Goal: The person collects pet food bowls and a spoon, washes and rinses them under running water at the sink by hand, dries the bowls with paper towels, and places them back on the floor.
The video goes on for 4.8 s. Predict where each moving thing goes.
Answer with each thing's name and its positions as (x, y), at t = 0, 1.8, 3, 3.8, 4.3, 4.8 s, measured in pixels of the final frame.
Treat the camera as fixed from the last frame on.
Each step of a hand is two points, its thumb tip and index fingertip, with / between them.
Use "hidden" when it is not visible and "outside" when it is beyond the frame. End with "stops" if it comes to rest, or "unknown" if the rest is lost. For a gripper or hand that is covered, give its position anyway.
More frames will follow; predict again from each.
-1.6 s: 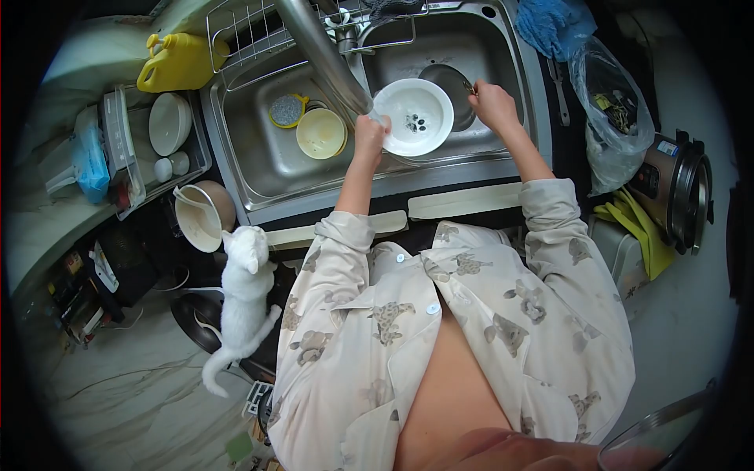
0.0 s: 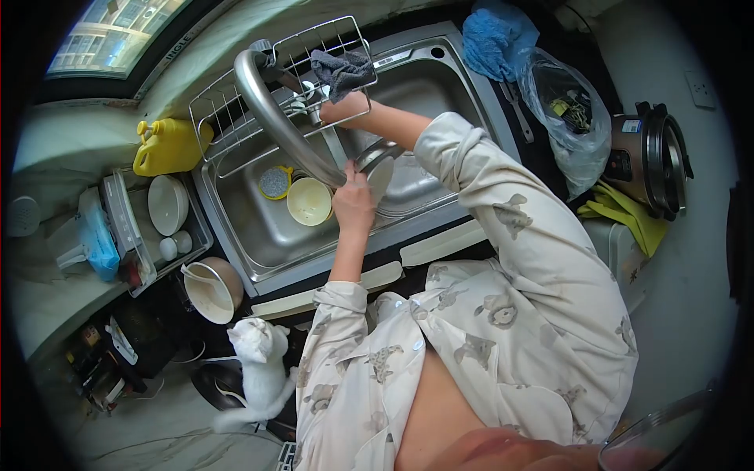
white paw-print bowl: (377, 180) (399, 202) (419, 180) (408, 170) (413, 192) (427, 189)
stainless steel bowl: (377, 154) (407, 185) (436, 164) (423, 152) (434, 167) (448, 175)
blue cloth: (498, 40) (191, 105) (240, 132) stops
clear plastic bag: (565, 115) (565, 115) (597, 90) (579, 51) (588, 54) (588, 54)
gray kitchen knife: (518, 112) (518, 112) (518, 112) (518, 112) (529, 114) (544, 128)
metal faucet handle: (313, 99) (203, 233) hidden hidden hidden hidden
left hand: (362, 184)/(361, 183) (381, 203)/(380, 198) (403, 181)/(404, 181) (393, 174)/(396, 169) (404, 187)/(408, 178) (420, 194)/(419, 183)
right hand: (330, 120)/(332, 119) (54, 137)/(69, 115) (638, 81)/(645, 79) (591, 62)/(624, 60) (549, 146)/(556, 144) (548, 173)/(556, 164)

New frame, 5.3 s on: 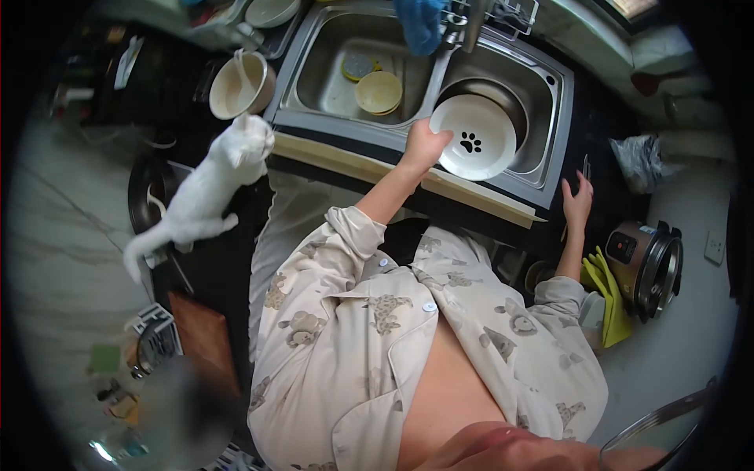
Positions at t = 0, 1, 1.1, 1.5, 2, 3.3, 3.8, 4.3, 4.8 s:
white paw-print bowl: (472, 138) (667, 93) (662, 109) (424, 211) (298, 416) (247, 453) (236, 449) (233, 448) (232, 457)
stainless steel bowl: (495, 100) (664, 94) (654, 104) (487, 166) (267, 465) (230, 470) (219, 464) (218, 465) outside
white paper towel: hidden hidden hidden hidden hidden (162, 452) (163, 446) (157, 444) (215, 454)
left hand: (452, 135)/(454, 123) (636, 73)/(667, 71) (617, 80)/(653, 89) (406, 218)/(399, 206) (299, 424)/(296, 416) (250, 458)/(251, 456) (239, 453)/(239, 451) (235, 452)/(235, 449) (231, 461)/(233, 456)
right hand: (570, 182)/(581, 172) (685, 132)/(689, 118) (656, 129)/(663, 117) (515, 142)/(510, 144) (263, 408)/(270, 396) (192, 443)/(191, 440) (165, 440)/(167, 438) (152, 441)/(151, 438) (209, 447)/(207, 444)

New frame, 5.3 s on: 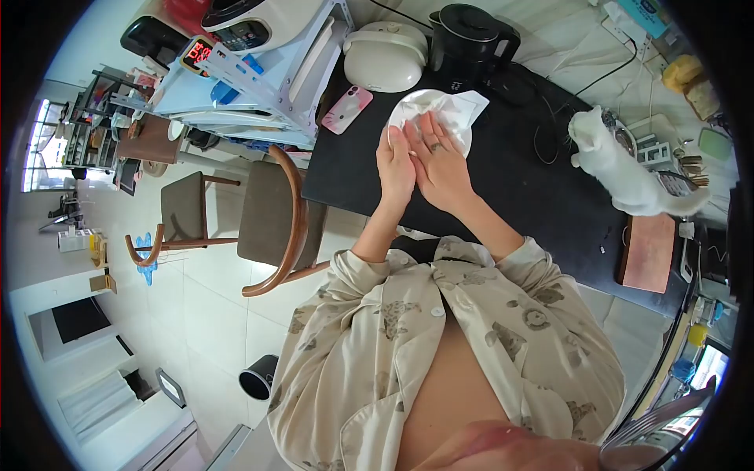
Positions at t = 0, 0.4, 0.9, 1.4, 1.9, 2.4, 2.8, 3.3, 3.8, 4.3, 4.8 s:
white paw-print bowl: (429, 126) (408, 137) (407, 137) (417, 117) (405, 132) (394, 125) (378, 136) (339, 176) (345, 179) stops
stainless steel bowl: (411, 143) (411, 143) (411, 143) (411, 143) (411, 143) (411, 143) (411, 143) (411, 143) (403, 147) (442, 169) (463, 163)
white paper towel: (448, 114) (402, 142) (403, 154) (354, 92) (382, 133) (374, 159) (361, 169) (389, 191) (428, 154) (472, 169) (457, 175)
left hand: (392, 126)/(411, 128) (358, 120)/(382, 120) (350, 118)/(378, 116) (358, 110)/(387, 104) (351, 111)/(383, 114) (344, 118)/(367, 119) (330, 132)/(353, 133) (309, 173)/(322, 173) (321, 173)/(322, 179) (417, 175)/(415, 167) (430, 170)/(428, 154)
right hand: (420, 155)/(413, 122) (434, 183)/(419, 172) (411, 184)/(410, 168) (388, 133)/(374, 105) (435, 137)/(408, 129) (408, 178)/(387, 165) (388, 177)/(366, 165) (417, 194)/(409, 189) (436, 157)/(444, 154) (484, 174)/(487, 171) (460, 190)/(460, 172)

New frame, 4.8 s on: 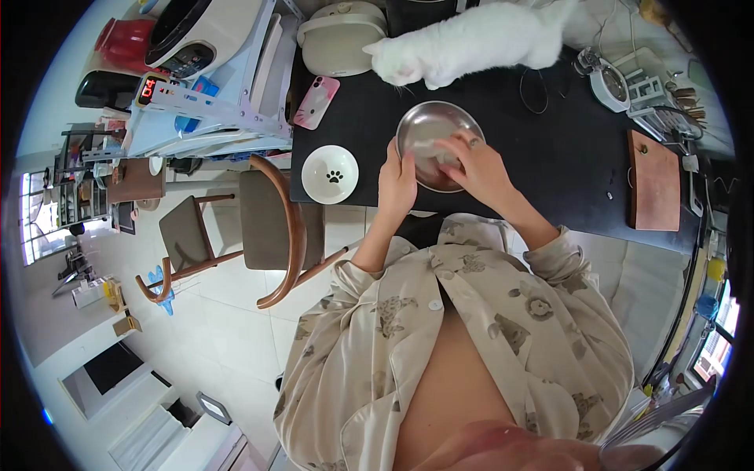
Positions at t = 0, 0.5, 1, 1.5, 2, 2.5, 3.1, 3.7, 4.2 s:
stainless steel bowl: (438, 144) (428, 134) (446, 147) (426, 105) (538, 159) (487, 133) (475, 181) (472, 149) (486, 150)
white paper towel: (438, 153) (408, 168) (444, 123) (413, 166) (526, 35) (413, 86) (406, 129) (398, 146) (435, 166)
left hand: (410, 151)/(405, 134) (382, 131)/(382, 116) (399, 126)/(400, 116) (372, 110)/(370, 102) (484, 129)/(487, 114) (430, 125)/(429, 118) (416, 124)/(444, 96) (391, 154)/(385, 116) (424, 146)/(434, 151)
right hand: (447, 165)/(443, 147) (428, 175)/(423, 169) (459, 142)/(453, 137) (436, 182)/(425, 179) (548, 84)/(546, 60) (536, 111)/(510, 100) (513, 119)/(499, 109) (505, 122)/(504, 128) (509, 127)/(514, 121)

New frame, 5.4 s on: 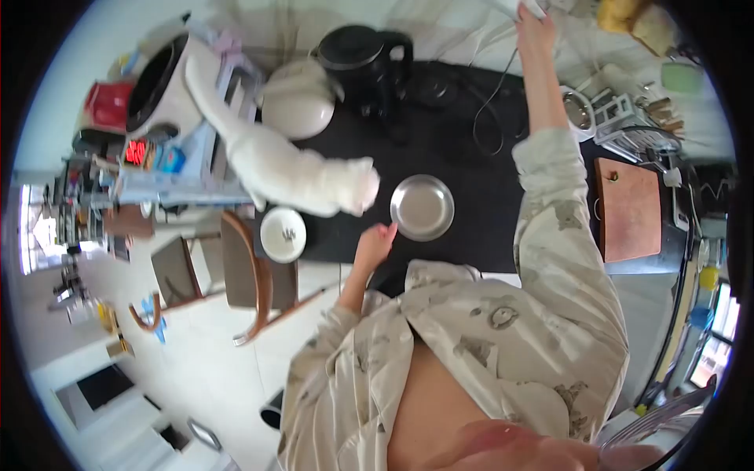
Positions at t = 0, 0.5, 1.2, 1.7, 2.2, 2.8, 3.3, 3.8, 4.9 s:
stainless steel bowl: (422, 207) (420, 209) (418, 214) (421, 206) (465, 198) (356, 341) (256, 422) (258, 422) (239, 371)
white paper towel: (527, 8) (453, 185) (440, 197) (448, 228) (511, 202) (385, 399) (297, 404) (252, 458) (243, 270)
left hand: (395, 230)/(384, 242) (401, 228)/(398, 227) (391, 221)/(390, 214) (398, 221)/(397, 222) (437, 226)/(433, 215) (325, 364)/(318, 365) (263, 437)/(260, 432) (259, 436)/(251, 430) (245, 390)/(241, 387)
right hand: (522, 0)/outside (446, 213)/(448, 203) (444, 222)/(431, 212) (448, 224)/(438, 221) (529, 210)/(504, 172) (373, 346)/(347, 342) (290, 378)/(280, 365) (256, 434)/(244, 434) (267, 273)/(257, 258)

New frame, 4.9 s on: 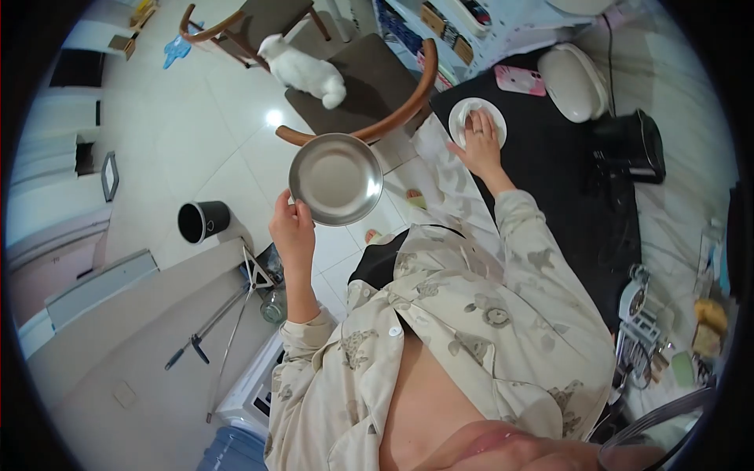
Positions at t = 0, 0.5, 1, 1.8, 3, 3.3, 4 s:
white paw-print bowl: (477, 124) (465, 110) (175, 205) (104, 129) (88, 69) (93, 54) (113, 11)
stainless steel bowl: (336, 179) (269, 144) (141, 178) (94, 114) (87, 56) (90, 40) hidden
white paper towel: (474, 115) (448, 99) (143, 201) (87, 127) (81, 66) (87, 51) hidden
left hand: (300, 202)/(292, 192) (257, 179)/(254, 173) (147, 195)/(151, 193) (95, 124)/(97, 124) (85, 62)/(86, 61) (88, 47)/(88, 46) unknown
right hand: (459, 136)/(471, 119) (456, 114)/(463, 109) (150, 215)/(144, 205) (85, 129)/(88, 132) (80, 67)/(79, 68) (87, 49)/(87, 50) (108, 8)/(108, 9)

